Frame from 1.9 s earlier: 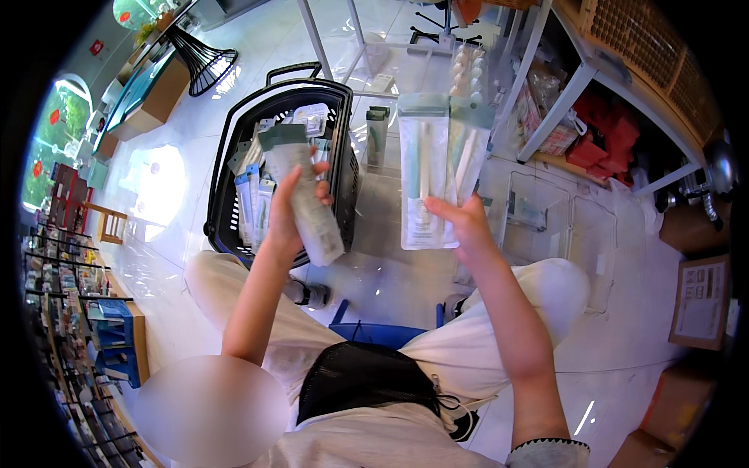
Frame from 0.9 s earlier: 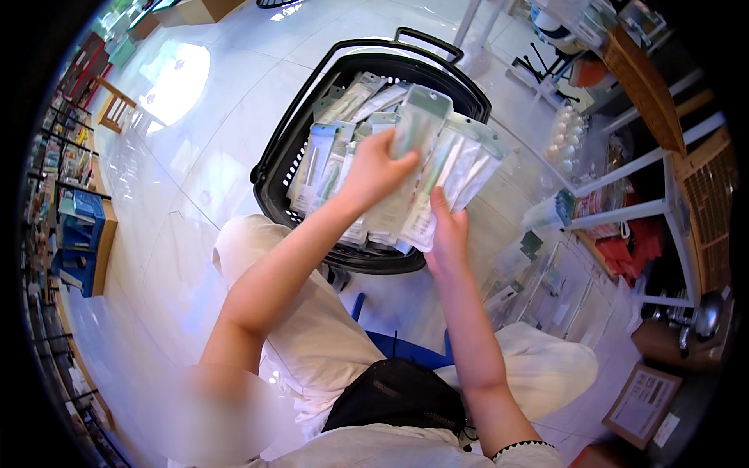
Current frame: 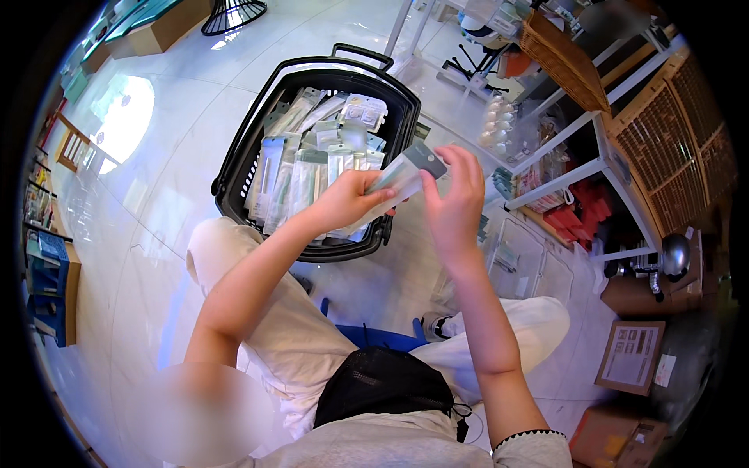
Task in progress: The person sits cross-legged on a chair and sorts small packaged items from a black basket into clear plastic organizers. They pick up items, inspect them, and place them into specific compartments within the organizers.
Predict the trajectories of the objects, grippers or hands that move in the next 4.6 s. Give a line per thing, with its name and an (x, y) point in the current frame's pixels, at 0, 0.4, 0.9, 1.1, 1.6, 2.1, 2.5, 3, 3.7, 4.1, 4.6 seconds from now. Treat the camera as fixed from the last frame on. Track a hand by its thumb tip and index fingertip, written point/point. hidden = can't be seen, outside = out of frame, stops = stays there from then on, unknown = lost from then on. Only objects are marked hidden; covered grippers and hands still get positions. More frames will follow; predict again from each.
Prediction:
clear green-topped tool packet: (392, 187) (391, 182) (387, 207) (379, 218) (372, 215) (395, 221) (438, 244) (463, 254) (452, 248) (448, 251) (438, 250)
left hand: (394, 194)/(396, 195) (387, 189)/(389, 170) (398, 196)/(410, 163) (392, 184)/(409, 203) (389, 180)/(401, 212) (399, 210)/(403, 229) (440, 242)/(433, 254) (481, 228)/(471, 245) (457, 233)/(455, 230) (452, 226)/(449, 225) (439, 233)/(435, 234)
right hand: (426, 174)/(437, 157) (428, 176)/(429, 174) (407, 182)/(407, 173) (411, 188)/(414, 171) (406, 199)/(412, 183) (415, 217)/(422, 205) (452, 241)/(461, 236) (493, 244)/(497, 240) (466, 243)/(465, 242) (461, 237)/(462, 237) (453, 244)/(454, 244)

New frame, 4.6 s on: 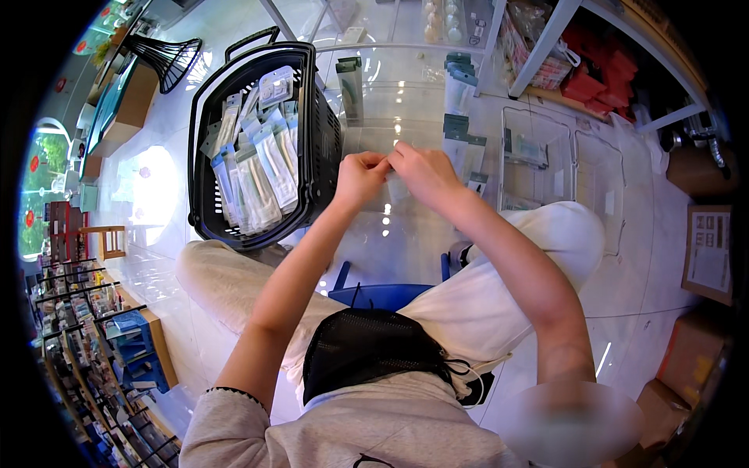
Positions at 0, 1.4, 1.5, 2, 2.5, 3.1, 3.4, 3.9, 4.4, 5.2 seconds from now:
clear green-topped tool packet: (392, 181) (388, 199) (389, 199) (392, 205) (385, 199) (380, 204) (379, 174) (354, 143) (370, 143) (383, 150)
left hand: (388, 161)/(390, 163) (379, 184)/(379, 187) (379, 192)/(379, 191) (383, 190)/(380, 188) (377, 192)/(375, 190) (375, 196)/(378, 198) (369, 176)/(369, 176) (395, 156)/(393, 152) (402, 155)/(389, 159) (391, 168)/(379, 169)
right hand: (403, 168)/(403, 167) (394, 186)/(393, 184) (395, 191)/(395, 191) (391, 193)/(395, 190) (389, 189)/(389, 188) (389, 200)/(391, 199) (389, 167)/(390, 160) (400, 150)/(395, 156) (412, 153)/(410, 159) (398, 166)/(398, 172)

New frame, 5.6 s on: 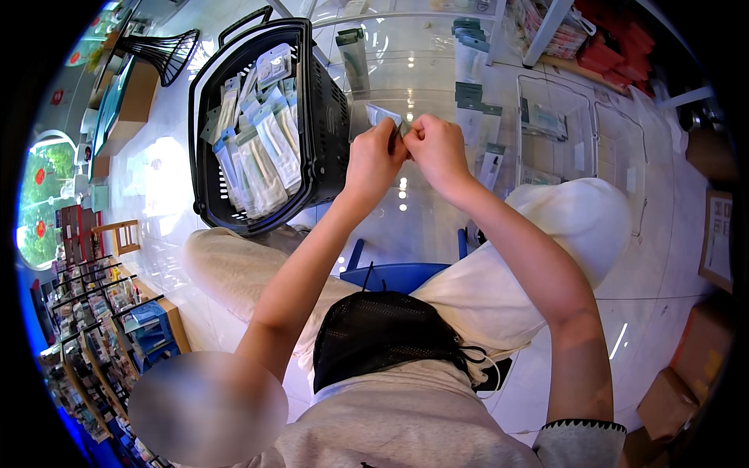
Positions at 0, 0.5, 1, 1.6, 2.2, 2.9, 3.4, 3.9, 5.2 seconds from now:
clear green-topped tool packet: (386, 118) (411, 124) (426, 113) (393, 121) (386, 134) (388, 110) (386, 118) (385, 140) (387, 148)
left hand: (400, 138)/(387, 141) (406, 148)/(394, 145) (420, 137)/(417, 120) (428, 146)/(427, 110) (412, 153)/(421, 109) (361, 124)/(369, 92) (357, 131)/(365, 106) (382, 151)/(373, 130) (382, 141)/(388, 133)
right hand: (410, 136)/(411, 138) (412, 141)/(417, 142) (425, 133)/(433, 126) (429, 119)/(432, 124) (435, 131)/(440, 121) (444, 103)/(441, 96) (434, 117)/(423, 112) (423, 131)/(419, 130) (430, 131)/(422, 123)

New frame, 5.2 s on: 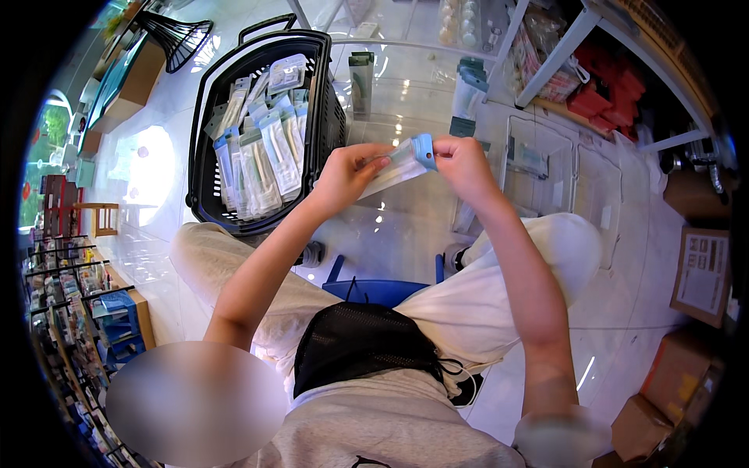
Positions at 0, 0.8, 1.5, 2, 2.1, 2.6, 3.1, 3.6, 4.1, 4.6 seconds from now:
clear green-topped tool packet: (387, 170) (382, 180) (381, 190) (383, 190) (380, 189) (365, 189) (368, 194) (386, 184) (398, 171) (415, 177)
left hand: (384, 163)/(389, 156) (386, 170)/(389, 163) (384, 190)/(381, 181) (387, 187)/(384, 177) (388, 187)/(383, 176) (372, 189)/(370, 184) (379, 186)/(379, 181) (393, 174)/(395, 170) (396, 146)/(410, 150) (421, 157)/(427, 157)
right hand: (428, 159)/(422, 151) (420, 171)/(415, 169) (421, 180)/(416, 177) (422, 182)/(416, 176) (424, 178)/(417, 172) (418, 166)/(417, 162) (419, 147)/(419, 159) (422, 142)/(417, 144) (426, 135)/(428, 132) (439, 123)/(439, 116)

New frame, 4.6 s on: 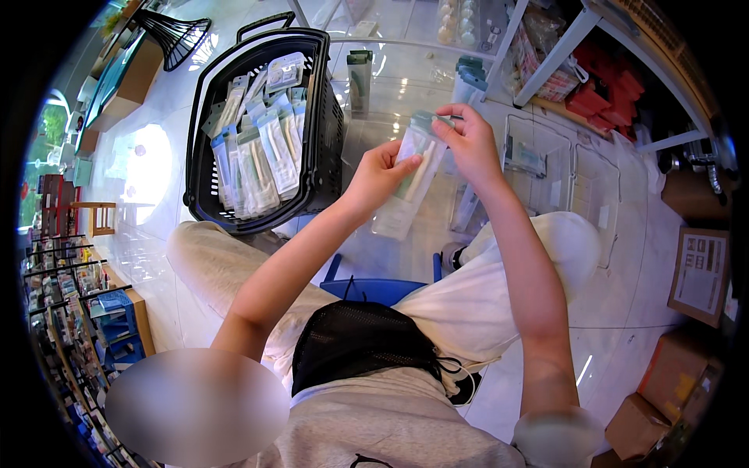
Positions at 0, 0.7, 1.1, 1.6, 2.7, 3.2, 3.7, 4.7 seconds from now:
clear green-topped tool packet: (412, 175) (409, 169) (409, 184) (401, 192) (201, 139) (225, 180) (180, 152) (167, 166)
clear green-topped tool packet: hidden hidden hidden hidden (293, 150) (228, 147) (177, 151) hidden
left hand: (418, 155)/(424, 156) (414, 135)/(407, 147) (413, 151)/(398, 162) (396, 137)/(389, 157) (182, 128)/(210, 113) (198, 146)/(229, 137) (162, 143)/(175, 129) (147, 149)/(158, 143)
right hand: (436, 121)/(436, 114) (422, 138)/(426, 140) (417, 149)/(419, 147) (417, 142)/(423, 151) (291, 143)/(296, 111) (226, 134)/(227, 125) (275, 167)/(286, 141) (263, 170)/(277, 148)

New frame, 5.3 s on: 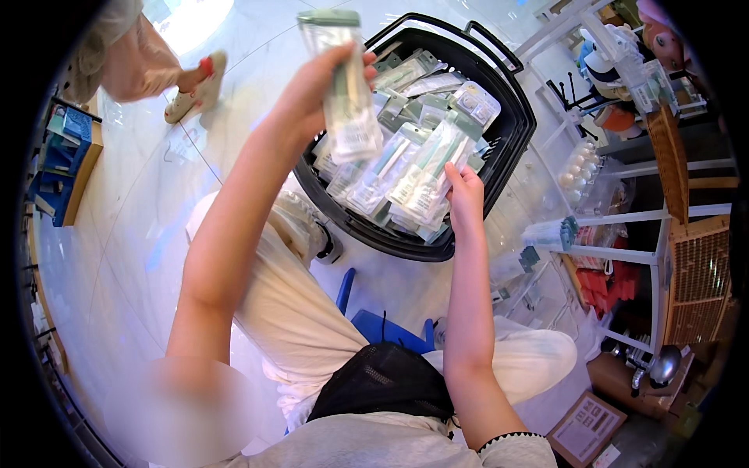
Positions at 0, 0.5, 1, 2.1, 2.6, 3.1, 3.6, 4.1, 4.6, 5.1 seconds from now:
clear green-topped tool packet: (343, 89) (411, 137) (441, 116) (422, 87) (410, 95) (431, 135) (407, 82) (424, 102) (450, 153) (462, 158)
clear green-topped tool packet: (435, 167) (477, 146) (449, 118) hidden hidden hidden hidden hidden hidden hidden
clear green-topped tool packet: hidden hidden hidden (441, 182) (504, 134) (442, 134) (410, 80) (425, 97) hidden hidden
clear green-topped tool packet: hidden hidden hidden hidden hidden hidden (449, 171) (452, 173) (476, 153) (463, 156)
left hand: (350, 45)/(370, 60) (438, 116)/(445, 125) (452, 156)/(452, 130) (450, 93)/(445, 93) (432, 65)/(436, 88) (462, 121)/(464, 127) (409, 51)/(425, 62) (431, 68)/(460, 86) (464, 127)/(464, 124) (476, 142)/(477, 141)
right hand: (449, 164)/(441, 162) (485, 143)/(480, 141) (457, 164)/(489, 128) (445, 169)/(471, 156) (513, 139)/(543, 125) (454, 141)/(463, 119) (425, 190)/(453, 169) (464, 178)/(478, 159) (488, 161)/(504, 132) (489, 170)/(505, 153)

